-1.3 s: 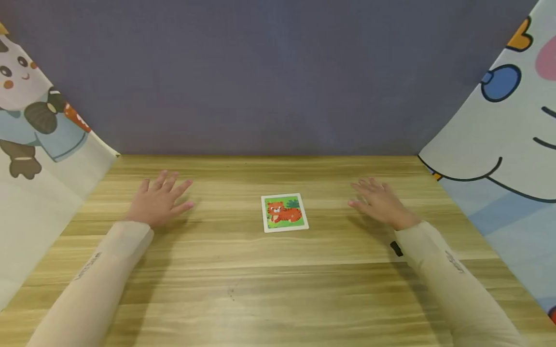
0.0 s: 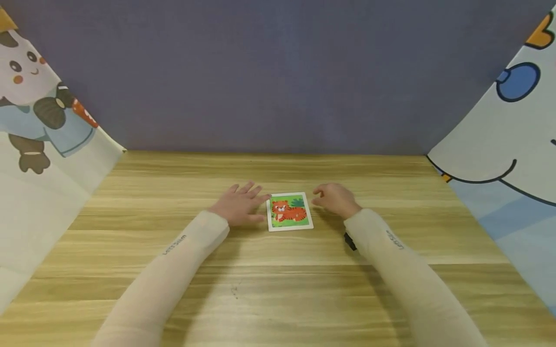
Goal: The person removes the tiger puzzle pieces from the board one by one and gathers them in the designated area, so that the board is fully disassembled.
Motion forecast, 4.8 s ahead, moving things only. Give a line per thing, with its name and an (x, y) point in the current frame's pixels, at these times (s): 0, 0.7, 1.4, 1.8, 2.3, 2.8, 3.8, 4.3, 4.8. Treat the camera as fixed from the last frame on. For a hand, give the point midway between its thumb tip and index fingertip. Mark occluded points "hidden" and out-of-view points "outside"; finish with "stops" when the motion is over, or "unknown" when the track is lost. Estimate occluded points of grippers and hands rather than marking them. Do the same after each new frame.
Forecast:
left hand: (271, 208) (281, 215) (285, 217) unknown
right hand: (315, 199) (304, 200) (301, 201) (302, 201) (304, 201) (304, 201) (302, 198) (304, 200) (298, 201)

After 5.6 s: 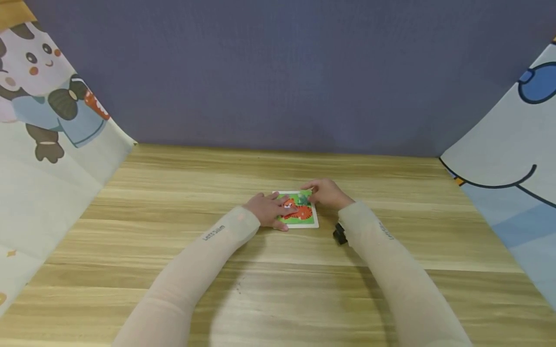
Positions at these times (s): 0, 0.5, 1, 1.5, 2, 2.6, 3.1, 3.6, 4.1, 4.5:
green leaf puzzle piece: (305, 196) (312, 197) (325, 195) (336, 197) (347, 197) (358, 201) (358, 204) stops
right hand: (308, 195) (315, 193) (330, 191) (342, 191) (355, 192) (365, 196) (365, 199) (362, 201) (360, 197) (350, 194)

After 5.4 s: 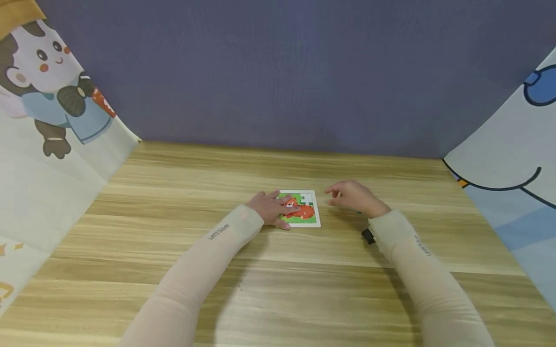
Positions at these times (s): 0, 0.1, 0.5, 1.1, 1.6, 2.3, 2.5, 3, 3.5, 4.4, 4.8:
orange puzzle piece with dark green tips: (308, 208) (308, 208) (308, 208) (308, 208) (308, 208) (306, 208) (307, 208) (308, 209) (309, 209) (329, 208) (339, 211)
right hand: (329, 198) (327, 199) (318, 205) (312, 210) (312, 209) (312, 209) (313, 208) (315, 207) (316, 206) (338, 202) (346, 206)

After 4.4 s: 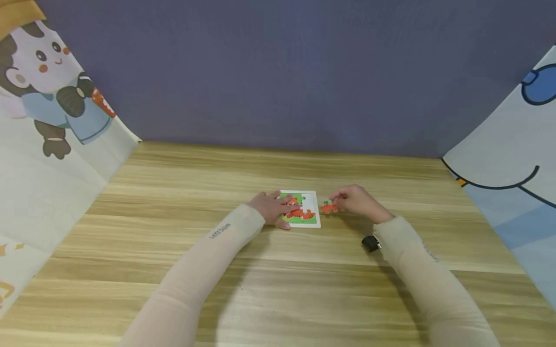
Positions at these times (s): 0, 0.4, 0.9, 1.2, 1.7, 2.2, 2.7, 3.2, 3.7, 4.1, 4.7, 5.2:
orange puzzle piece with dark green tips: (328, 207) (339, 211) (347, 213) (351, 216) (357, 218) (360, 220) (362, 221) (363, 221) (360, 224) stops
right hand: (337, 202) (346, 206) (354, 209) (357, 210) (365, 214) (368, 217) (367, 216) (368, 219) (367, 217) (348, 210) (333, 206) (325, 210)

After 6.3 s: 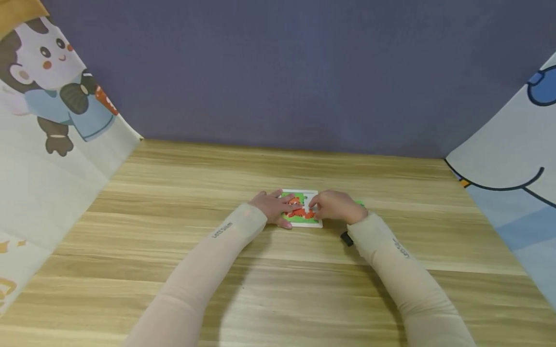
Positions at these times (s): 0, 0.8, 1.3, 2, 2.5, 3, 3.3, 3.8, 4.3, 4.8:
orange and green corner puzzle piece: (311, 218) (311, 217) (312, 217) (315, 220) (322, 220) (325, 219) (328, 219) (340, 221) (350, 224) (367, 230)
right hand: (315, 214) (315, 216) (316, 211) (318, 215) (325, 214) (327, 212) (327, 210) (339, 212) (349, 215) (369, 220)

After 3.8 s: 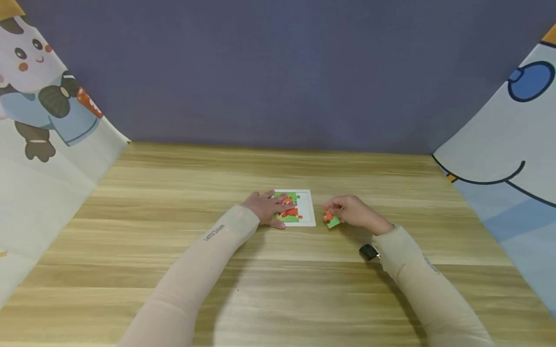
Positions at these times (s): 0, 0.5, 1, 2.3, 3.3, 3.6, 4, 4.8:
orange and green corner puzzle piece: (332, 220) (342, 222) (359, 227) (366, 241) stops
right hand: (331, 211) (341, 213) (360, 218) (369, 233) (368, 236) (368, 236) (369, 236) (351, 218)

